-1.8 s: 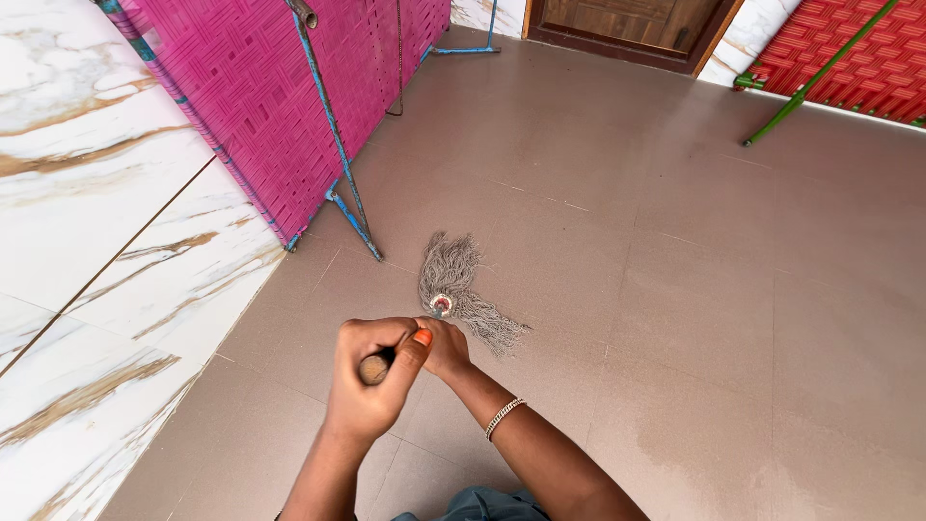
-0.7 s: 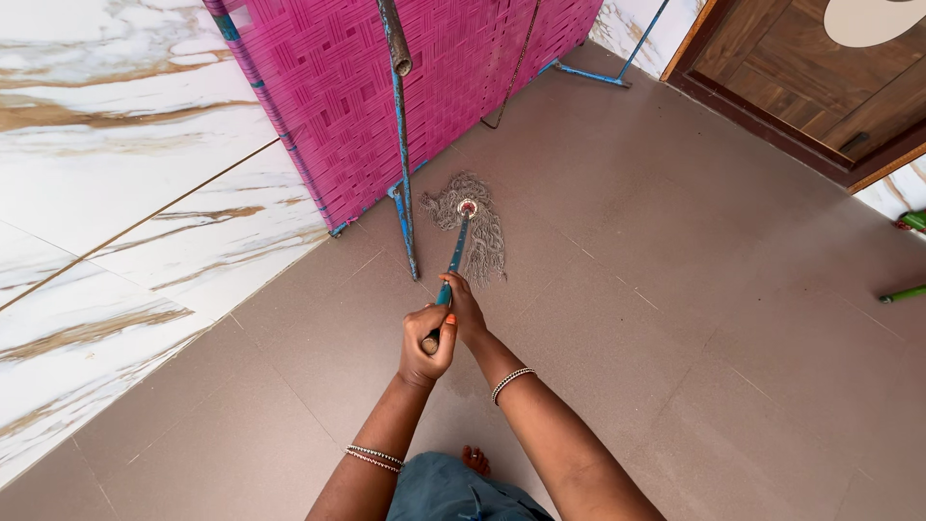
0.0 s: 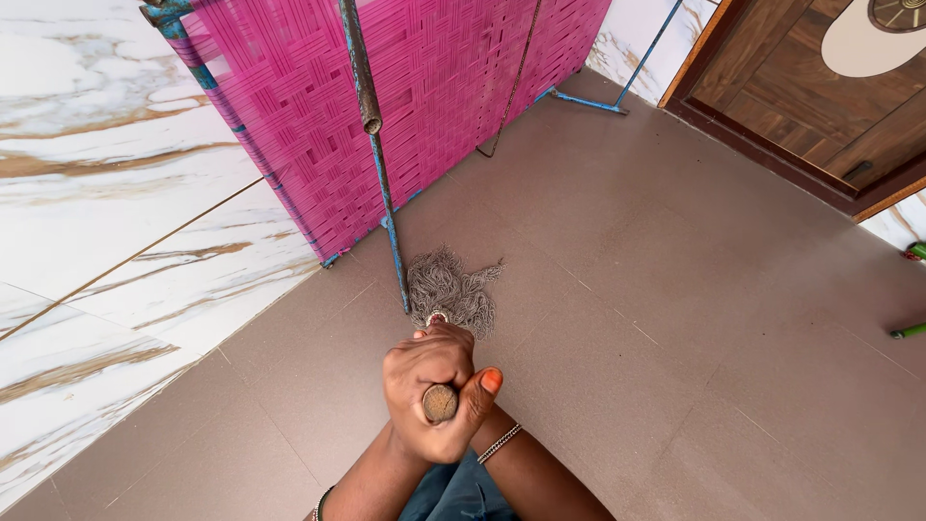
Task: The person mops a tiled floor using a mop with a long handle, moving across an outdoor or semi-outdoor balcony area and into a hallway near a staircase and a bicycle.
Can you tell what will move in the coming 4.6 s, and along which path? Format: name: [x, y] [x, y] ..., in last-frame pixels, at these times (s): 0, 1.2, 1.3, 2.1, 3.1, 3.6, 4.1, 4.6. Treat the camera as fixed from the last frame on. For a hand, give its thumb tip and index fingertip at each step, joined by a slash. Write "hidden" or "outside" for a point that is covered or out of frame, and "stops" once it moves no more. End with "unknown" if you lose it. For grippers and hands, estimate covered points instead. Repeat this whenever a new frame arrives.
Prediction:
string mop with blue handle: [438, 317] [405, 112] [402, 95] [432, 52] outside outside outside outside
left hand: [498, 372]/[448, 402] [401, 68]/[371, 91] [433, 75]/[402, 89] [427, 79]/[410, 78] outside outside outside outside
right hand: [417, 355]/[429, 350] [386, 157]/[396, 167] [397, 151]/[406, 161] [422, 102]/[425, 109] [397, 5]/[400, 9] [441, 15]/[443, 20] [412, 4]/[421, 11] outside

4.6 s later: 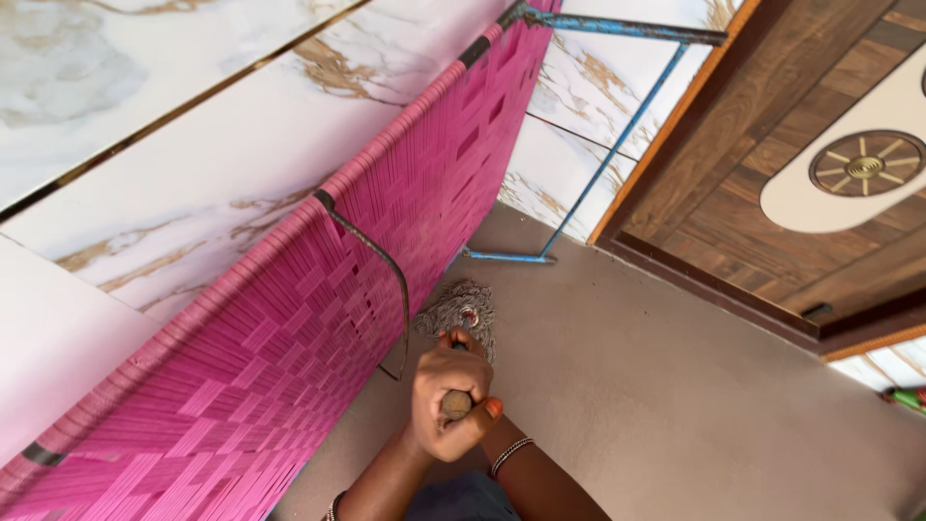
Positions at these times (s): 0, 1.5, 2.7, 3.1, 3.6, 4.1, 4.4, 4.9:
string mop with blue handle: [466, 320] [519, 260] outside outside outside outside outside outside
left hand: [487, 408]/[455, 405] [522, 289]/[494, 292] outside outside outside outside outside outside
right hand: [436, 365]/[442, 374] [483, 286]/[489, 293] outside outside outside outside outside outside

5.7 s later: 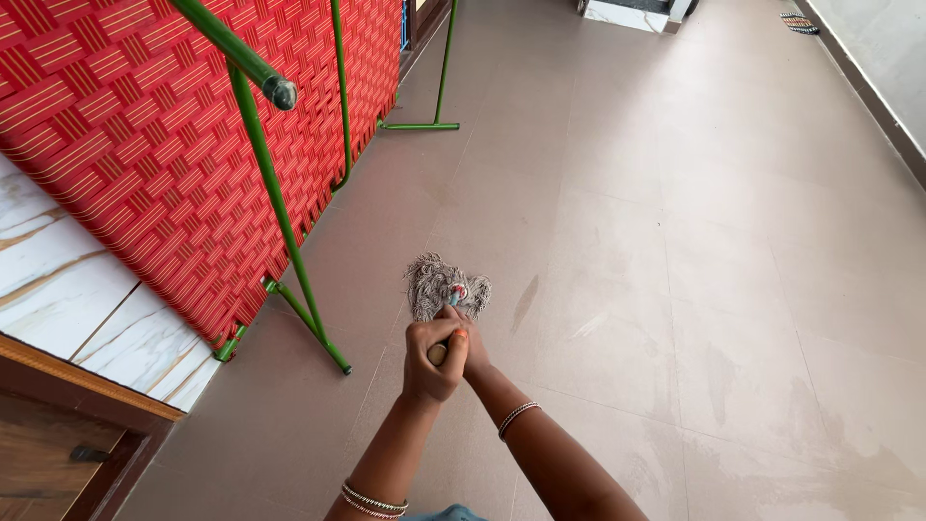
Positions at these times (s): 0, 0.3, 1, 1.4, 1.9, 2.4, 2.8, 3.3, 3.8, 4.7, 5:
string mop with blue handle: [453, 301] [444, 306] [420, 245] [394, 233] [408, 188] [420, 129] [422, 102] [422, 106] [407, 92] [400, 73] [409, 53]
left hand: [458, 333]/[447, 354] [474, 324]/[453, 344] [418, 290]/[405, 302] [402, 236]/[392, 254] [403, 177]/[401, 187] [424, 108]/[422, 124] [415, 68]/[404, 82] [410, 115]/[403, 130] [389, 12]/[372, 29] [401, 14]/[398, 34] outside
right hand: [435, 334]/[441, 322] [441, 324]/[435, 325] [405, 294]/[407, 279] [409, 262]/[401, 272] [395, 222]/[396, 229] [404, 179]/[409, 177] [397, 151]/[403, 156] [408, 159]/[410, 141] [380, 151]/[386, 155] [378, 141]/[384, 141] [380, 121]/[388, 120]

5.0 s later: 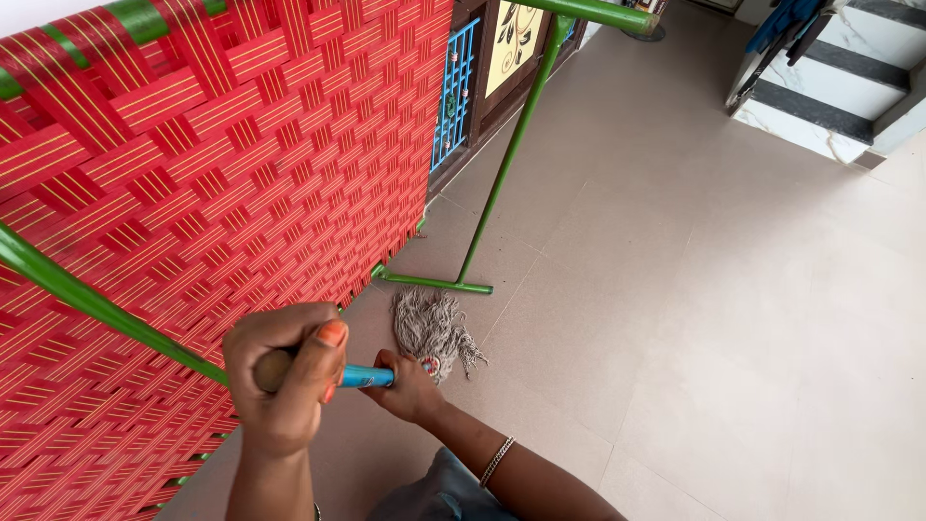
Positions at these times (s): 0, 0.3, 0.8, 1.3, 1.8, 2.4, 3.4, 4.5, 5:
string mop with blue handle: [415, 365] [425, 374] [391, 314] [389, 365] outside [320, 448] [363, 455] [414, 429] outside
left hand: [327, 328]/[315, 376] [398, 390]/[375, 403] [413, 371]/[403, 393] [376, 452]/[358, 490] outside outside [397, 487]/[384, 519] [516, 496]/outside outside
right hand: [367, 389]/[384, 381] [373, 397]/[383, 401] [384, 351]/[384, 348] [380, 404]/[390, 398] outside [334, 435]/[341, 428] [435, 418]/[398, 478] [412, 456]/[420, 452] [637, 516]/outside

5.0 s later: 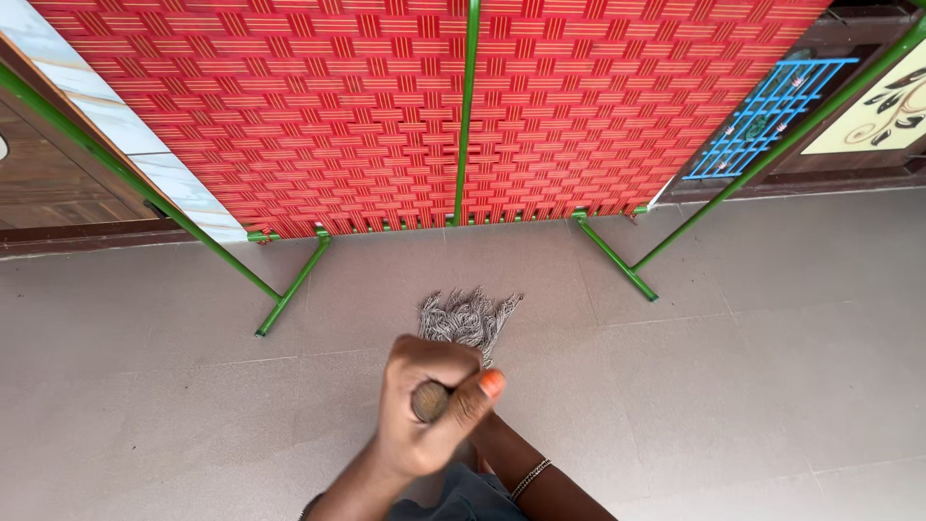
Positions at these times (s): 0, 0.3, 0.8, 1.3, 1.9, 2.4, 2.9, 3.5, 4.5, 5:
string mop with blue handle: [460, 336] [434, 316] [425, 259] [392, 279] [345, 270] [361, 252] [289, 317] [265, 267] [268, 326] [207, 317]
left hand: [503, 379]/[458, 416] [505, 394]/[458, 414] [434, 302]/[418, 318] [379, 306]/[354, 334] [380, 325]/[346, 348] [343, 317]/[319, 334] [157, 272]/[160, 306] [275, 316]/[238, 335] [195, 354]/[178, 394] [179, 368]/[144, 400]
right hand: [532, 383]/[474, 402] [530, 368]/[471, 379] [421, 321]/[426, 291] [366, 338]/[381, 333] [340, 342]/[345, 337] [348, 296]/[361, 297] [261, 370]/[274, 375] [282, 310]/[289, 315] [239, 380]/[263, 373] [218, 349]/[244, 355]

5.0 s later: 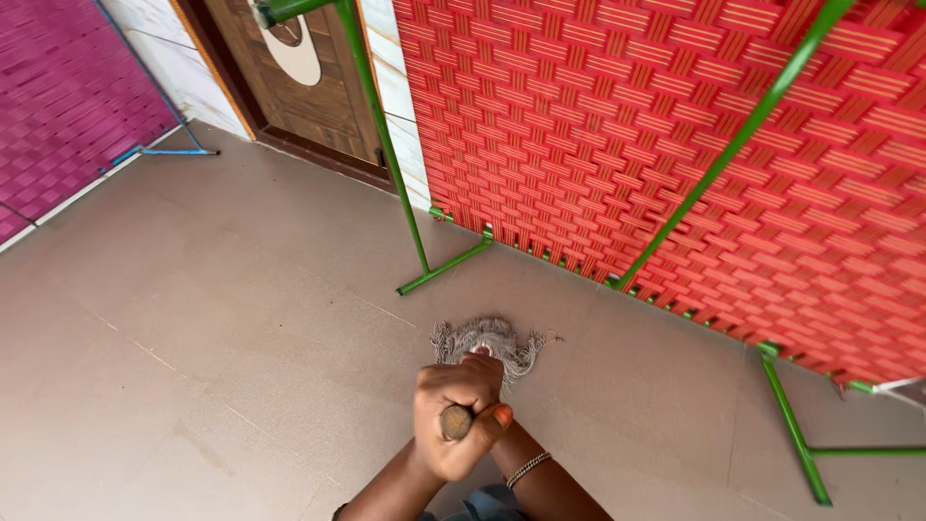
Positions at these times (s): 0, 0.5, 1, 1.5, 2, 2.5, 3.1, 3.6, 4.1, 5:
string mop with blue handle: [482, 352] [502, 279] [551, 328] [503, 297] [413, 257] [493, 320] [734, 447] [805, 497] outside outside
left hand: [498, 411]/[461, 422] [478, 355]/[465, 365] [540, 348]/[521, 388] [556, 350]/[516, 367] [421, 297]/[398, 309] [411, 252]/[388, 278] [641, 360]/[624, 365] [776, 361]/[736, 366] outside/[919, 475] outside
right hand: [454, 371]/[465, 384] [474, 331]/[476, 315] [478, 371]/[495, 375] [477, 342]/[479, 361] [410, 290]/[408, 297] [456, 347]/[460, 352] [672, 435]/[680, 436] [726, 456]/[743, 461] [816, 466]/[822, 470] outside

